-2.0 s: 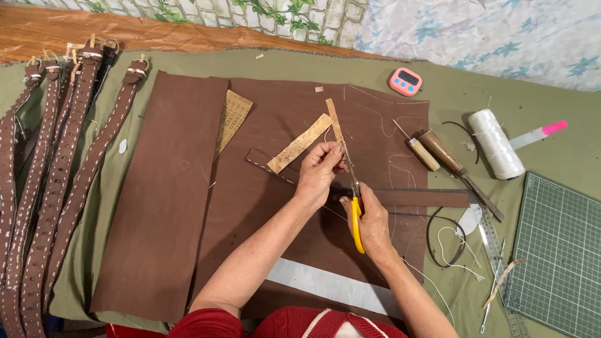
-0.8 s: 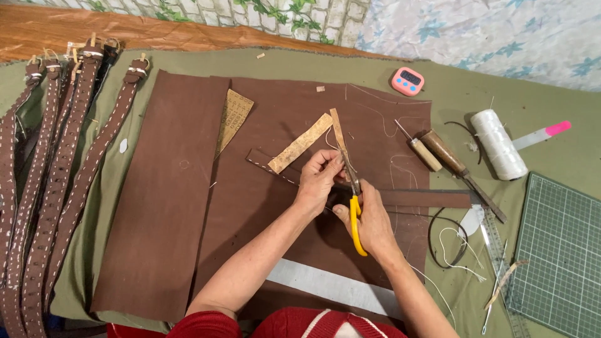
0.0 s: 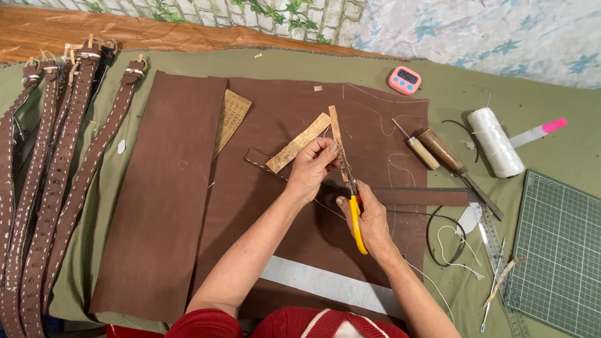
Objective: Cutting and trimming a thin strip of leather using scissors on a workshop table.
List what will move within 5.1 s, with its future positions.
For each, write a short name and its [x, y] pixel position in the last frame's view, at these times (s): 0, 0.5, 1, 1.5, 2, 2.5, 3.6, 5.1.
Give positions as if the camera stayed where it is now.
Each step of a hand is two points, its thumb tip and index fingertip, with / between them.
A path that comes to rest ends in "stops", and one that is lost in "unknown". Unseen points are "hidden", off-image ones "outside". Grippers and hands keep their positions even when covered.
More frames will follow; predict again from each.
thin tan leather strip: [339, 143] [337, 147] [338, 150] [337, 151] [342, 156] [346, 154] [340, 157] [340, 153]
left hand: [337, 145]/[337, 147] [337, 147]/[336, 151] [336, 150]/[337, 153] [336, 151]/[337, 153] [341, 155]/[342, 158] [345, 155]/[344, 157] [337, 148]/[338, 153] [337, 145]/[338, 150]
right hand: [339, 200]/[349, 184] [329, 203]/[353, 180] [337, 201]/[349, 185] [325, 203]/[349, 179] [333, 200]/[351, 180] [342, 200]/[350, 186] [339, 201]/[347, 189] [339, 195]/[347, 185]

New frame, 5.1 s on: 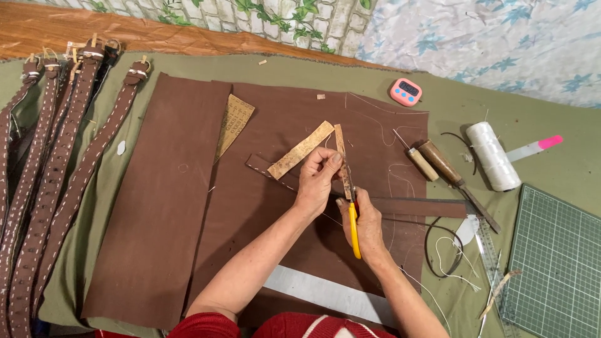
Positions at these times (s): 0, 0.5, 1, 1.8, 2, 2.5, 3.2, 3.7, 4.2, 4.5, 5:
thin tan leather strip: [343, 161] [344, 167] [343, 166] [339, 172] [340, 172] [340, 173] [342, 176] [335, 176] [340, 178] stops
right hand: [340, 203]/[348, 193] [334, 202]/[347, 187] [338, 203]/[346, 192] [331, 206]/[347, 189] [335, 205]/[346, 191] [339, 207]/[344, 197] [332, 208]/[348, 192] [323, 214]/[346, 191] [332, 211]/[347, 196] stops

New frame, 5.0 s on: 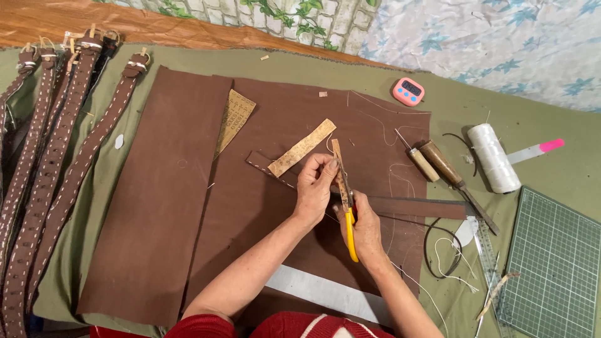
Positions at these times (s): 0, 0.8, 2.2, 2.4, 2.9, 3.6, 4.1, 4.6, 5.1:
yellow-handled scissors: [349, 207] [351, 207] [348, 210] [347, 209] [363, 175] [343, 156] stops
thin tan leather strip: [341, 175] [344, 174] [344, 178] [342, 177] [364, 134] [333, 128] stops
left hand: [339, 159]/[339, 164] [341, 166]/[341, 160] [348, 175]/[351, 170] [348, 174]/[351, 169] [332, 122]/[342, 123] [329, 118]/[328, 115] [330, 119]/[330, 118] [333, 121]/[334, 119] [326, 118]/[328, 121]
right hand: [335, 208]/[347, 196] [334, 208]/[346, 194] [344, 222]/[346, 199] [344, 221]/[346, 198] [346, 171]/[356, 162] [324, 163]/[347, 144] [325, 166]/[350, 144] stops

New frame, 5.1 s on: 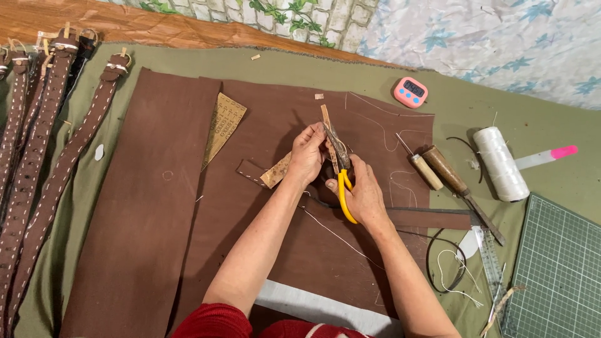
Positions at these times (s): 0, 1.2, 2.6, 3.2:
thin tan leather strip: [331, 139] [328, 141] [319, 145] [323, 145]
left hand: [324, 124]/[326, 127] [325, 127]/[329, 126] [308, 130]/[318, 136] [311, 131]/[319, 139]

